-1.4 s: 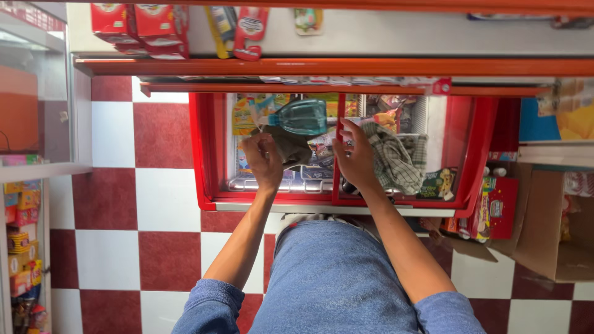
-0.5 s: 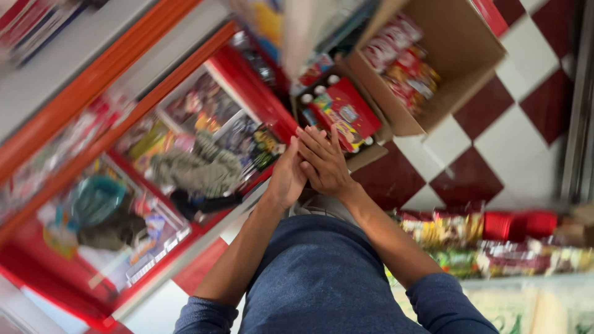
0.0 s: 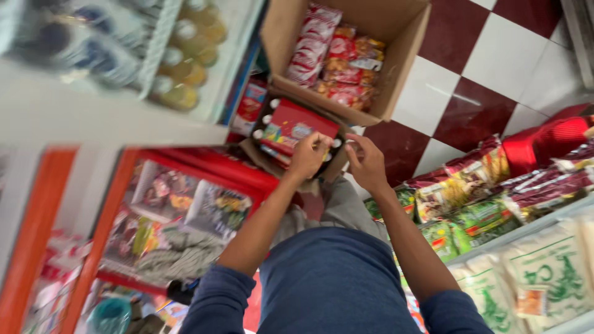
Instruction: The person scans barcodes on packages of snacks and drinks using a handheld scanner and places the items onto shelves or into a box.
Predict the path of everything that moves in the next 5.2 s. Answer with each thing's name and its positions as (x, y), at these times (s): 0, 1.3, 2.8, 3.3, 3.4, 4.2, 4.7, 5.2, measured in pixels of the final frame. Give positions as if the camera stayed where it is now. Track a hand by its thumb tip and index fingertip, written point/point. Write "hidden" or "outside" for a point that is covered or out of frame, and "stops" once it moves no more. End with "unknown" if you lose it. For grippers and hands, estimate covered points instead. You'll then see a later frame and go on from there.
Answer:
clear biscuit pack with red label: (342, 95) (368, 88) (313, 108) (205, 182) (205, 181) (180, 194) (142, 194) (159, 186)
clear biscuit pack with red label: hidden (359, 96) (328, 109) (246, 142) (241, 143) (175, 129) stops
left hand: (327, 140)/(328, 143) (358, 132)/(352, 109) (319, 125)/(313, 113) (238, 168)/(224, 159) (231, 174)/(215, 164) (201, 170)/(209, 157) (175, 180)/(183, 173) (201, 166)/(201, 157)
right hand: (347, 148)/(348, 135) (367, 111)/(371, 98) (339, 116)/(326, 102) (241, 158)/(242, 143) (236, 158)/(238, 139) (219, 150)/(214, 141) (220, 163)/(223, 157) (215, 159)/(224, 160)

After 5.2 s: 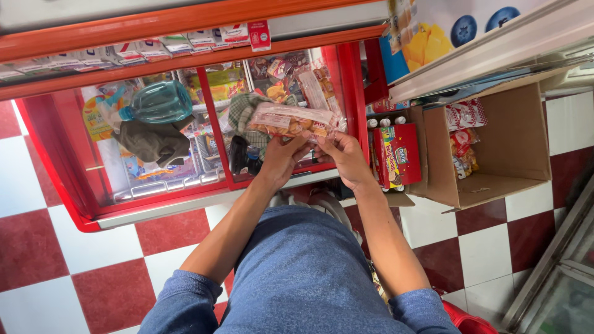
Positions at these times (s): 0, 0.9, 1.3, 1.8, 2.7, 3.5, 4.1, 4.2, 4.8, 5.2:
clear biscuit pack with red label: (292, 122) (281, 122) (283, 120) (225, 126) (199, 127) (247, 129) (255, 131) (253, 132) (253, 120) (259, 121)
black handheld barcode scanner: (241, 156) (241, 156) (241, 156) (241, 156) (238, 166) (310, 124) (313, 124) (313, 126) (301, 158) (324, 145)
left hand: (303, 134)/(304, 128) (300, 140)/(291, 129) (286, 132)/(286, 127) (252, 136)/(247, 125) (226, 134)/(220, 125) (273, 142)/(271, 132) (278, 142)/(274, 136) (278, 143)/(274, 134) (282, 138)/(279, 130) (286, 141)/(282, 132)
right hand: (320, 139)/(320, 145) (311, 141)/(312, 141) (309, 142)/(311, 136) (298, 136)/(288, 145) (250, 185)/(252, 160) (292, 139)/(298, 135) (293, 142)/(302, 135) (294, 141)/(303, 133) (290, 174)/(290, 170) (303, 157)/(307, 153)

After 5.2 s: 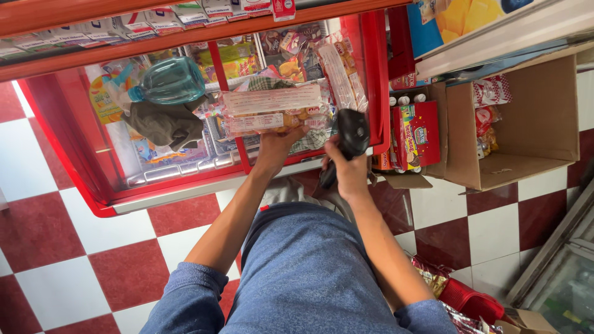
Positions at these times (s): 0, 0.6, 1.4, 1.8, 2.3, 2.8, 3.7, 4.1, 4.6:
clear biscuit pack with red label: (276, 109) (280, 116) (313, 112) (351, 106) (362, 104) (417, 139) (276, 99) (250, 56) outside
black handheld barcode scanner: (350, 136) (361, 122) (522, 141) outside outside outside (491, 169) hidden hidden
left hand: (305, 130)/(300, 120) (301, 130)/(296, 118) (334, 127)/(324, 114) (365, 124)/(358, 110) (377, 120)/(370, 109) (380, 119)/(399, 89) (225, 85)/(222, 63) (159, 62)/(108, 13) (161, 78)/outside
right hand: (325, 148)/(328, 143) (329, 134)/(339, 126) (365, 124)/(375, 116) (399, 125)/(409, 119) (399, 163)/(397, 160) (437, 118)/(429, 112) (351, 96)/(343, 80) (362, 40)/(383, 18) (278, 70)/(281, 16)

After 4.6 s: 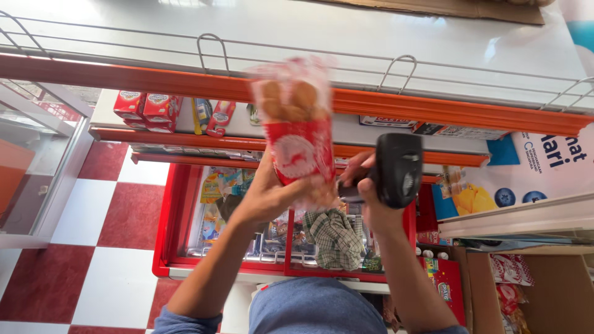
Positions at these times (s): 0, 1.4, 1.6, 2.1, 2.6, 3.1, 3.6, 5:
clear biscuit pack with red label: (297, 135) outside outside outside outside hidden hidden hidden
clear biscuit pack with red label: (374, 210) (374, 210) (374, 210) (374, 210) (374, 210) (374, 210) (374, 210) (324, 214)
black handheld barcode scanner: (397, 171) (374, 13) (335, 10) (308, 28) (317, 89) (392, 222) (375, 232) (364, 207)
left hand: (312, 171)/(305, 132) outside (239, 15)/outside (277, 59)/(260, 29) (292, 74)/(294, 45) (345, 208)/(347, 203) (342, 250)/(352, 233) (332, 206)/(334, 201)
right hand: (360, 183)/(365, 164) (335, 31)/(351, 5) (308, 35)/(333, 9) (295, 61)/(312, 41) (308, 84)/(332, 56) (372, 219)/(382, 213) (372, 243)/(389, 227) (342, 208)/(345, 204)

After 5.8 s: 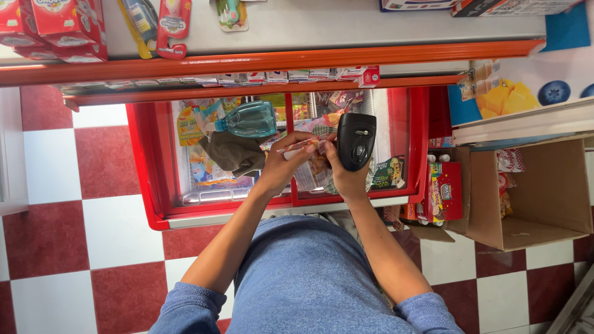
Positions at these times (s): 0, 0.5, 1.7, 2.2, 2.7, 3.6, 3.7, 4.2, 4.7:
clear biscuit pack with red label: (314, 156) (314, 154) (305, 150) (309, 124) (300, 125) (313, 126) (312, 117) (355, 23) outside
black handheld barcode scanner: (355, 141) (354, 139) (331, 139) (321, 154) (341, 144) (416, 111) (427, 94) outside outside
left hand: (312, 149)/(315, 142) (311, 148)/(311, 139) (302, 141)/(306, 140) (273, 120)/(290, 117) (263, 125)/(280, 118) (327, 137)/(316, 84) (330, 133)/(323, 73) (272, 107)/outside outside
right hand: (326, 145)/(331, 138) (325, 143)/(327, 137) (316, 148)/(321, 136) (301, 169)/(305, 161) (314, 153)/(318, 141) (367, 134)/(387, 92) (367, 112)/(391, 79) outside outside

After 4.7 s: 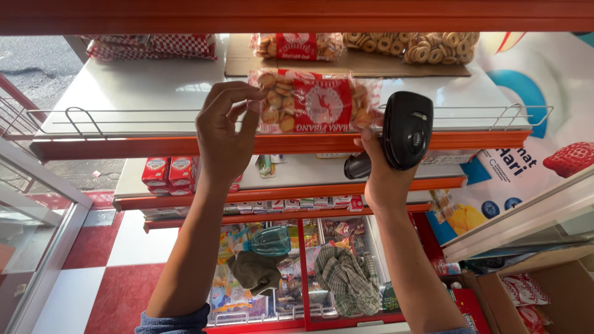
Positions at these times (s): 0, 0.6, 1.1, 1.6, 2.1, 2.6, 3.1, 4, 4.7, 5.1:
clear biscuit pack with red label: (314, 102) (309, 95) (307, 90) (297, 92) hidden hidden hidden hidden hidden hidden
black handheld barcode scanner: (406, 130) (358, 105) (345, 120) (357, 134) (430, 311) outside outside outside outside outside
left hand: (255, 102)/(259, 95) (276, 87)/(277, 76) (309, 125)/(305, 107) (327, 140)/(324, 113) (411, 298)/(415, 292) outside outside outside outside outside
right hand: (366, 133)/(385, 116) (337, 122)/(361, 98) (335, 139)/(348, 104) (342, 150)/(367, 99) (404, 312)/(418, 285) outside outside outside outside outside

